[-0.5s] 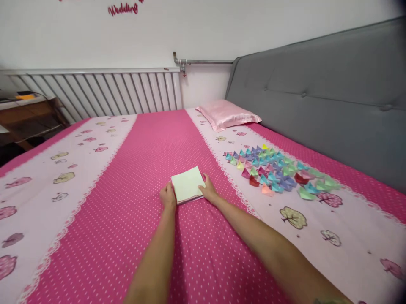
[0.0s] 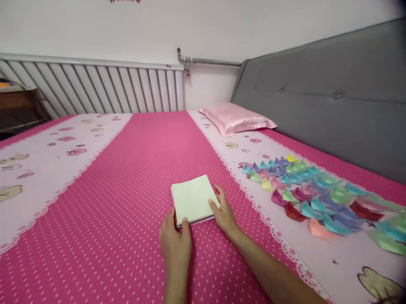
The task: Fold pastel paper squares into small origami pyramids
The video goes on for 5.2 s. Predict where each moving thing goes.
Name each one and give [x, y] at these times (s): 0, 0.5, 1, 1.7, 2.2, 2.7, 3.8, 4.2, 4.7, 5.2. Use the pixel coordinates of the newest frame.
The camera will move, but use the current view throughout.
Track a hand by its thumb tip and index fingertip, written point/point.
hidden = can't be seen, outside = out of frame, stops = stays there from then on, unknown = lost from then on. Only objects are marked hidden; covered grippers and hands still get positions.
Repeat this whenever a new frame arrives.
pale green paper square: [193, 198] [198, 200] [198, 200] [198, 201] [198, 200] [198, 198] [221, 185] [224, 214] [232, 254] outside
left hand: [182, 219]/[174, 209] [187, 224]/[181, 210] [193, 221]/[181, 208] [191, 223]/[181, 209] [187, 220]/[183, 209] [186, 218]/[188, 208] [179, 215]/[169, 208] [210, 217]/[187, 198] [240, 281]/[239, 263] outside
right hand: [211, 200]/[215, 185] [215, 214]/[209, 202] [215, 217]/[208, 200] [213, 217]/[209, 201] [213, 218]/[209, 201] [212, 218]/[209, 198] [236, 186]/[224, 180] [232, 197]/[222, 195] [231, 187]/[227, 190] [206, 209]/[205, 204]

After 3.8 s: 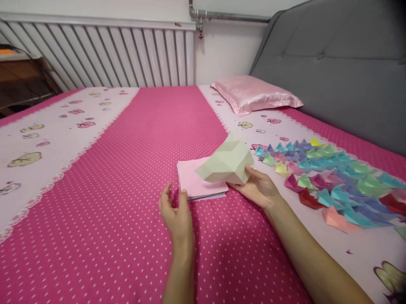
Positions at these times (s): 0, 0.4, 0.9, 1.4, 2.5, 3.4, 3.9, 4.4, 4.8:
stack of pastel paper squares: [200, 179] [200, 179] [200, 179] [196, 177] [200, 148] stops
pale green paper square: [227, 162] [228, 191] [234, 230] [246, 279] [231, 190] [239, 207] [238, 198] [237, 197] [232, 194]
left hand: [181, 188]/[171, 182] [213, 192]/[190, 173] [240, 257]/[240, 239] outside/[263, 301] [211, 205]/[224, 193] [210, 206]/[216, 198] [219, 205]/[218, 210] [227, 205]/[227, 189] [247, 222]/[238, 197]
right hand: [244, 164]/[231, 157] [239, 175]/[228, 172] [239, 165]/[234, 168] [210, 185]/[208, 180] [271, 184]/[270, 176] [266, 214]/[247, 204] [257, 215]/[252, 208] [250, 201]/[256, 182] [243, 209]/[232, 191]

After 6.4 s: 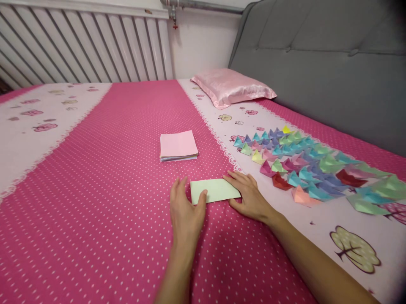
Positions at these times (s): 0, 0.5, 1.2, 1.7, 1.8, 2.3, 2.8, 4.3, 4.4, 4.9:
pale green paper square: [215, 190] [221, 188] [209, 209] [211, 202] [212, 193] [214, 189] [222, 194] [231, 196] [228, 194] [219, 185]
left hand: [202, 190]/[186, 178] [223, 191]/[234, 200] [199, 192]/[205, 187] [205, 190]/[213, 189] [200, 186]/[213, 183] [222, 196]/[225, 190] [220, 195]/[220, 200] [236, 206]/[231, 209] [232, 204]/[228, 207] [226, 200]/[222, 200]
right hand: [232, 198]/[223, 176] [239, 187]/[228, 184] [224, 203]/[214, 205] [221, 203]/[215, 204] [222, 198]/[216, 197] [220, 197]/[228, 188] [227, 189]/[224, 188] [239, 180]/[235, 185] [233, 184]/[230, 184] [228, 187]/[228, 179]

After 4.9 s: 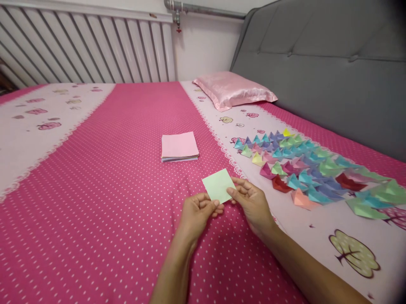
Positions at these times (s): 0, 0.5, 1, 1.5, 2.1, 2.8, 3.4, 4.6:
pale green paper square: [219, 186] [220, 186] [215, 194] [214, 190] [205, 189] [204, 184] [208, 184] [203, 187]
left hand: [225, 200]/[222, 200] [205, 187]/[214, 189] [202, 185]/[220, 189] [203, 188]/[214, 184] [201, 184]/[204, 177] [210, 188]/[215, 184] [221, 195]/[223, 193] [216, 195]/[214, 198]
right hand: [228, 188]/[228, 180] [232, 184]/[231, 174] [225, 193]/[221, 181] [222, 200]/[222, 187] [233, 195]/[225, 197] [224, 196]/[220, 195] [224, 194]/[231, 185] [236, 185]/[235, 189]

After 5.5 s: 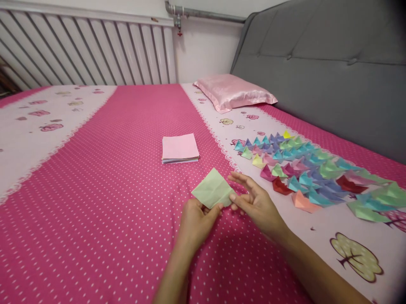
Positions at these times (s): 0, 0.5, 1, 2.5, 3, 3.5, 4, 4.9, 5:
pale green paper square: [213, 190] [241, 193] [217, 198] [219, 188] [221, 194] [216, 192] [205, 186] [228, 207] [228, 208]
left hand: [224, 204]/[227, 199] [230, 212]/[230, 192] [212, 196]/[217, 185] [225, 196]/[208, 177] [227, 202]/[225, 203] [224, 200]/[220, 200] [202, 186]/[201, 188] [216, 193]/[216, 209] [216, 193]/[217, 209]
right hand: [231, 194]/[231, 175] [235, 189]/[233, 179] [232, 194]/[229, 173] [234, 193]/[242, 180] [225, 200]/[224, 201] [237, 191]/[237, 197] [221, 224]/[216, 216] [235, 187]/[228, 184] [234, 188]/[227, 184]

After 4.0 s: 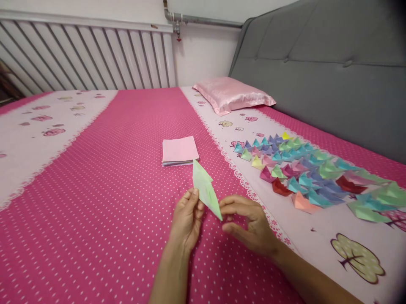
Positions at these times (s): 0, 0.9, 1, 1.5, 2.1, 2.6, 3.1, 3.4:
pale green paper square: [205, 188] [228, 209] [228, 210] [231, 206] [233, 202] [221, 203] [215, 199] [215, 200]
left hand: [202, 188]/[201, 191] [216, 195]/[216, 211] [216, 195]/[217, 211] [221, 195]/[219, 197] [239, 212]/[223, 188] [217, 205]/[219, 188] [214, 203]/[213, 187] [209, 206]/[208, 190]
right hand: [221, 226]/[216, 218] [235, 189]/[228, 186] [234, 190]/[227, 186] [219, 208]/[224, 196] [233, 199]/[234, 183] [228, 198]/[219, 196] [222, 200]/[219, 197] [224, 203]/[219, 188]

